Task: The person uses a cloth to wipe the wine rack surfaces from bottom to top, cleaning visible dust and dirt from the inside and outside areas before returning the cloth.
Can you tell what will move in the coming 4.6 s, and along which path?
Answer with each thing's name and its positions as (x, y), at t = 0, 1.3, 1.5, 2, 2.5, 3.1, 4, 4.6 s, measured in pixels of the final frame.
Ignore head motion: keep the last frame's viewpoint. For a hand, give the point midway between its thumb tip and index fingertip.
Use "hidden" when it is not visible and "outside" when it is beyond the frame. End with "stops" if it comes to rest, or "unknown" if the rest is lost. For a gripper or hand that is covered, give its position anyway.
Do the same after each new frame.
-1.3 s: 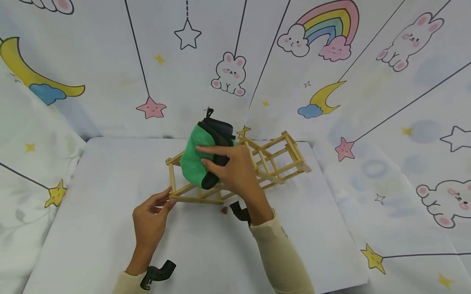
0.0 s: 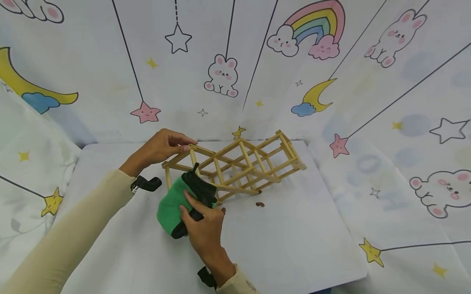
green and black cloth: (184, 203) (182, 204) (166, 222) (167, 217) (169, 228) (198, 144) (162, 152) (167, 151)
left hand: (193, 146) (194, 147) (194, 147) (194, 147) (193, 147) (159, 169) (174, 194) (174, 195)
right hand: (181, 200) (179, 199) (168, 208) (168, 205) (167, 213) (196, 139) (156, 152) (163, 146)

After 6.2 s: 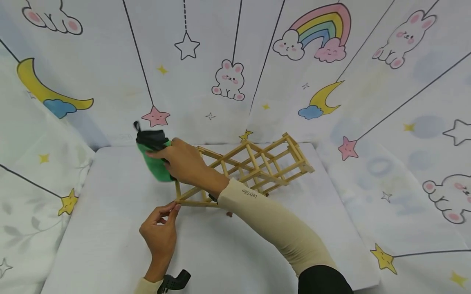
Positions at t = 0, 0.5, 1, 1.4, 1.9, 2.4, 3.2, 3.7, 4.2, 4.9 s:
green and black cloth: (156, 154) (160, 170) (169, 147) (196, 159) (220, 145) (299, 145) (300, 164) (298, 178) (296, 186) (306, 167)
left hand: (178, 205) (177, 203) (176, 202) (176, 201) (177, 200) (179, 190) (204, 173) (198, 158) (200, 147) (245, 170)
right hand: (158, 161) (158, 174) (167, 150) (192, 155) (218, 144) (299, 141) (303, 158) (300, 172) (300, 179) (311, 159)

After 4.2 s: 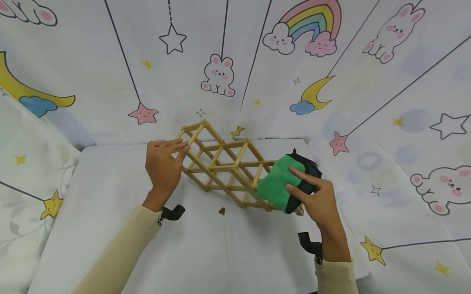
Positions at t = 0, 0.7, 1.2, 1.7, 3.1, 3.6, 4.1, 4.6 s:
green and black cloth: (288, 183) (297, 163) (297, 175) (289, 197) (252, 158) (256, 163) (248, 168) (276, 148)
wooden lattice wine rack: (232, 169) (235, 171) (237, 173) (240, 182) (236, 188) (226, 180) (218, 175) (216, 173)
left hand: (189, 145) (236, 168) (229, 165) (221, 161) (233, 212) (200, 186) (177, 161) (200, 195)
right hand: (292, 176) (302, 156) (302, 168) (293, 190) (256, 151) (259, 156) (253, 159) (280, 139)

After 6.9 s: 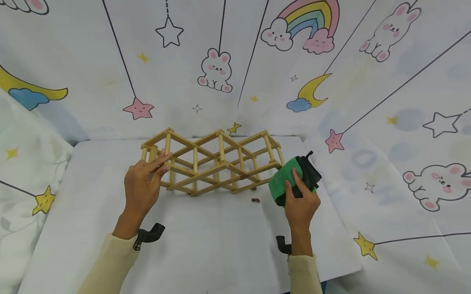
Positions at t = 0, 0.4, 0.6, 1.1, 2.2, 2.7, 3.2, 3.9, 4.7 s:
green and black cloth: (294, 180) (287, 192) (290, 183) (263, 192) (254, 192) (231, 208) (228, 205) (238, 185) (230, 186)
right hand: (291, 175) (290, 183) (291, 178) (263, 186) (256, 185) (232, 200) (228, 197) (235, 182) (233, 181)

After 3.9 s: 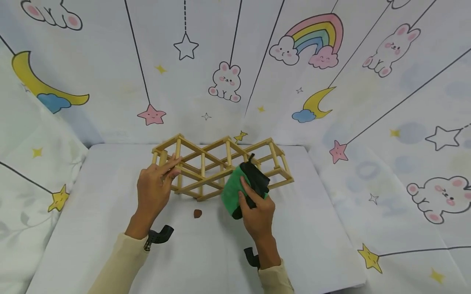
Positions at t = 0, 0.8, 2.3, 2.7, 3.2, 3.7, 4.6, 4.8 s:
green and black cloth: (244, 189) (237, 190) (211, 206) (212, 203) (215, 200) (198, 203) (201, 199) (199, 192)
left hand: (181, 166) (181, 166) (181, 166) (180, 166) (175, 153) (182, 150) stops
right hand: (241, 187) (239, 185) (216, 193) (218, 192) (217, 193) (195, 197) (198, 190) (196, 189)

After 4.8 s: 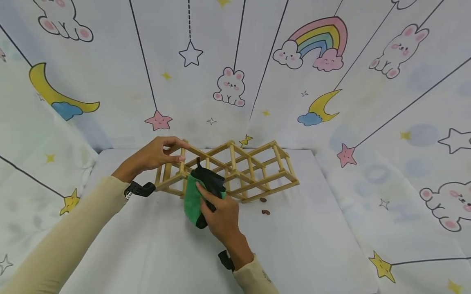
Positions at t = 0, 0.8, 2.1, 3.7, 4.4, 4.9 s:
green and black cloth: (203, 196) (205, 213) (176, 198) (176, 217) (191, 214) (188, 218)
right hand: (200, 192) (200, 202) (173, 195) (173, 207) (194, 205) unknown

